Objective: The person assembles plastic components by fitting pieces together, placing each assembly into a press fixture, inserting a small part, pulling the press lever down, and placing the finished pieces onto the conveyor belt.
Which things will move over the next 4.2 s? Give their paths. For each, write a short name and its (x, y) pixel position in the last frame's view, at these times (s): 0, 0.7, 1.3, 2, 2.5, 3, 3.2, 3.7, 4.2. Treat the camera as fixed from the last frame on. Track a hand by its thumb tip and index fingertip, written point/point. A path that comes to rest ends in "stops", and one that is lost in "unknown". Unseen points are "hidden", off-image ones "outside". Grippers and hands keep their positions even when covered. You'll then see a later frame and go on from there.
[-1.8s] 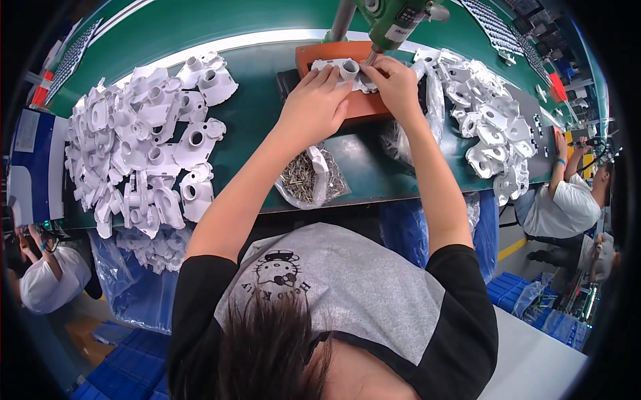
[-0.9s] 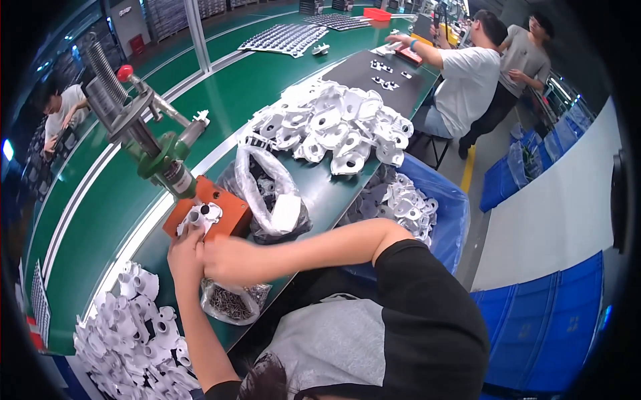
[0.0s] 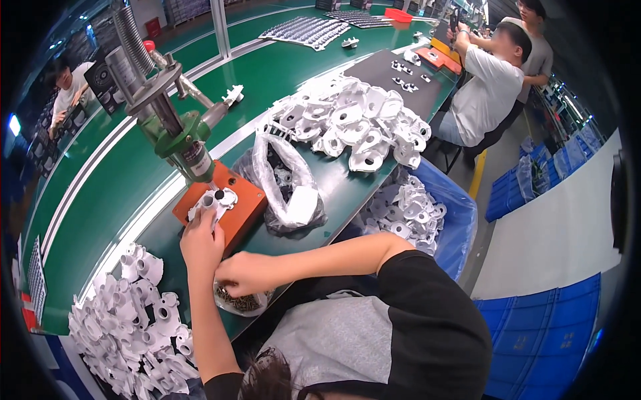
white plastic assembly: (212, 204) (204, 210) (202, 209) (207, 203) (206, 203) (196, 212) (205, 206) (211, 209) (148, 207)
metal press lever with red knob: (178, 77) (178, 77) (178, 77) (178, 77) (215, 95) (263, 122) (274, 140) (259, 85) (205, 87)
left hand: (213, 224)/(210, 209) (218, 223)/(214, 208) (219, 222)/(214, 209) (218, 225)/(212, 211) (224, 220)/(220, 214) (223, 224)/(217, 215) (224, 226)/(216, 214) (214, 212)/(200, 192) (154, 201)/(147, 195)
right hand: (231, 289)/(229, 281) (235, 168)/(230, 162) (222, 186)/(224, 180) (232, 206)/(222, 193) (207, 36)/(195, 43) (380, 97)/(366, 102) (366, 184)/(354, 187) (343, 53)/(306, 40) (276, 97)/(270, 90)

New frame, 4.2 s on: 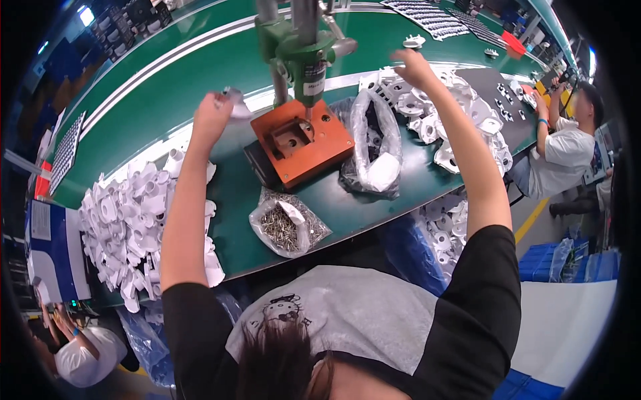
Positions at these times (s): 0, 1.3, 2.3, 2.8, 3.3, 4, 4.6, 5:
white plastic assembly: (234, 104) (374, 53) stops
white plastic housing with tube: hidden (282, 179) (290, 185) (302, 147) (303, 126) (299, 128) (295, 131) (295, 131)
white plastic cover plate: hidden (310, 176) (304, 187) (309, 152) (317, 129) stops
small black insert: hidden hidden hidden hidden hidden (377, 142) (312, 124) (312, 123)
left hand: (237, 104)/(231, 96) (290, 192)/(281, 177) (295, 189)/(284, 170) (297, 173)/(289, 164) (305, 143)/(300, 137) (309, 152)/(303, 137) (305, 151)/(302, 138) (291, 146)/(302, 139)
right hand: (397, 63)/(393, 53) (316, 189)/(318, 170) (300, 204)/(299, 160) (361, 146)/(358, 127) (378, 148)/(375, 141) (382, 143)/(381, 139) (318, 128)/(314, 120) (323, 131)/(316, 119)

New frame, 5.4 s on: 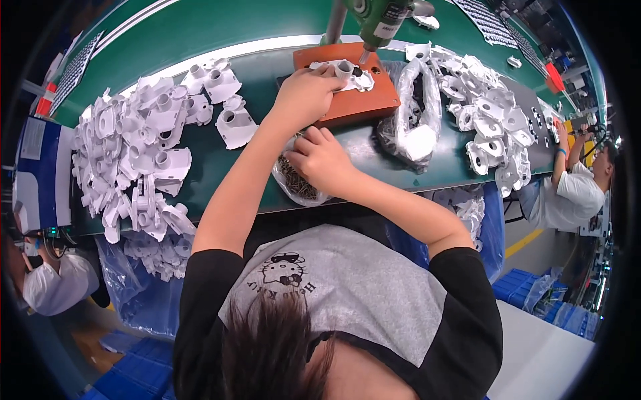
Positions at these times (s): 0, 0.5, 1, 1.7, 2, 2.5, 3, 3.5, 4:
left hand: (324, 87)/(339, 84) (326, 87)/(340, 81) (327, 89)/(340, 84) (324, 91)/(336, 82) (331, 91)/(338, 83) (333, 91)/(340, 83) (334, 92)/(341, 82) (331, 88)/(335, 78) (336, 93)/(343, 78)
right hand: (299, 165)/(293, 156) (299, 160)/(296, 149) (302, 163)/(294, 149) (302, 163)/(289, 156) (374, 86)/(375, 81) (356, 66)/(362, 60) (366, 78)/(364, 72) outside (504, 166)/(487, 169)

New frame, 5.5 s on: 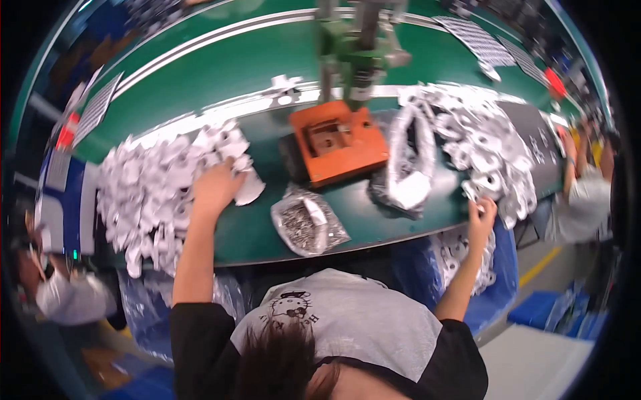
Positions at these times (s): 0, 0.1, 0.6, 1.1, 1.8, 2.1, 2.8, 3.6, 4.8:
white plastic cover plate: (473, 193) (473, 192) (451, 182) (408, 190) (358, 170) (347, 148) (349, 135) hidden (349, 141)
white plastic housing with tube: (246, 182) (246, 183) (259, 124) (309, 139) (349, 169) (339, 145) (332, 131) (327, 134) (328, 136)
small black insert: hidden hidden hidden hidden hidden hidden (378, 123) hidden (342, 131)
left hand: (242, 174)/(229, 161) (247, 182)/(234, 170) (258, 118)/(253, 125) (305, 142)/(304, 125) (344, 198)/(338, 171) (324, 170)/(321, 163) (327, 149)/(326, 141) (328, 162)/(329, 142) (318, 152)/(326, 143)
right hand: (472, 203)/(478, 203) (476, 199)/(480, 198) (458, 188)/(471, 163) (416, 196)/(422, 157) (352, 170)/(365, 145) (398, 151)/(400, 134) (385, 130)/(382, 122) (345, 142)/(344, 127) (354, 123)/(356, 119)

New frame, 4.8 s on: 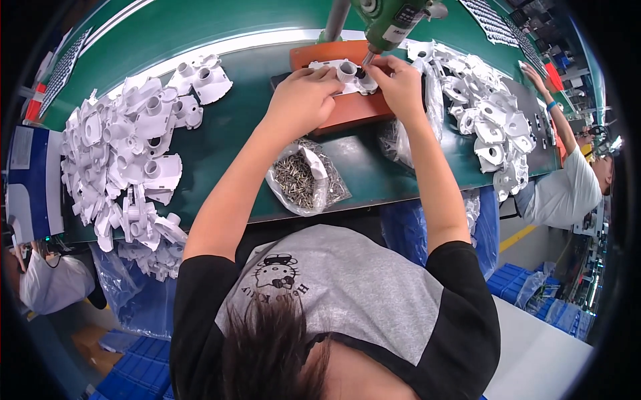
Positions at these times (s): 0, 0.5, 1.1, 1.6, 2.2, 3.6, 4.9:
white plastic housing with tube: (346, 76) (347, 74) (347, 69) (349, 67) (359, 74) (424, 34) (424, 34)
white plastic housing with tube: (210, 83) (210, 83) (210, 83) (210, 83) (210, 83) (277, 72) (367, 133)
white plastic cover plate: hidden hidden hidden hidden hidden (474, 125) (377, 141)
left hand: (327, 94)/(337, 85) (330, 95)/(339, 85) (330, 97)/(340, 85) (327, 99)/(339, 86) (341, 77)/(339, 56) (270, 78)/(262, 62) (360, 148)/(365, 124)
right hand: (372, 68)/(374, 64) (368, 83)/(365, 68) outside (596, 108)/(581, 95) unknown

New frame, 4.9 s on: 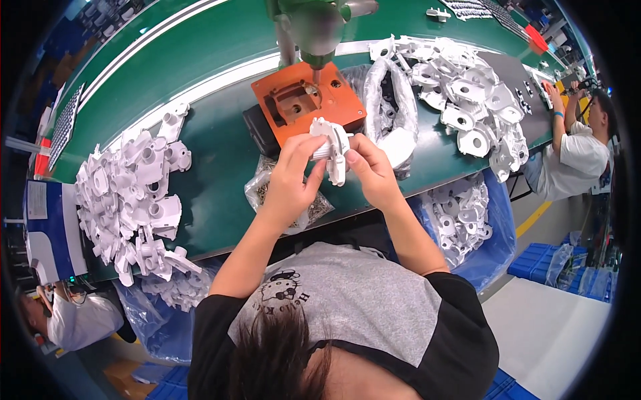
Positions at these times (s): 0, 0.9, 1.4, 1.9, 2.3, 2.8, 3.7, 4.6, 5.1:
white plastic housing with tube: (324, 148) (300, 94) stops
white plastic cover plate: (339, 152) (319, 99) (322, 99) (324, 98) (325, 98) (325, 99) (324, 100) (318, 104) (314, 106)
small black insert: hidden (387, 107) (333, 83) (319, 90) (315, 91) (315, 91) (315, 91) (315, 91) hidden
left hand: (324, 162)/(321, 139) (301, 109)/(298, 101) (311, 124)/(305, 110) (294, 116)/(302, 106) (291, 113)/(303, 107) (290, 113)/(302, 104) (291, 114)/(300, 103) (294, 117)/(303, 105) (295, 117)/(305, 104)
right hand: (346, 156)/(336, 155) (391, 114)/(391, 105) (340, 82)/(339, 76) (325, 101)/(322, 91) (299, 169)/(293, 159) (276, 199)/(275, 196) (290, 157)/(287, 149) (326, 88)/(330, 85) (331, 102)/(328, 91)

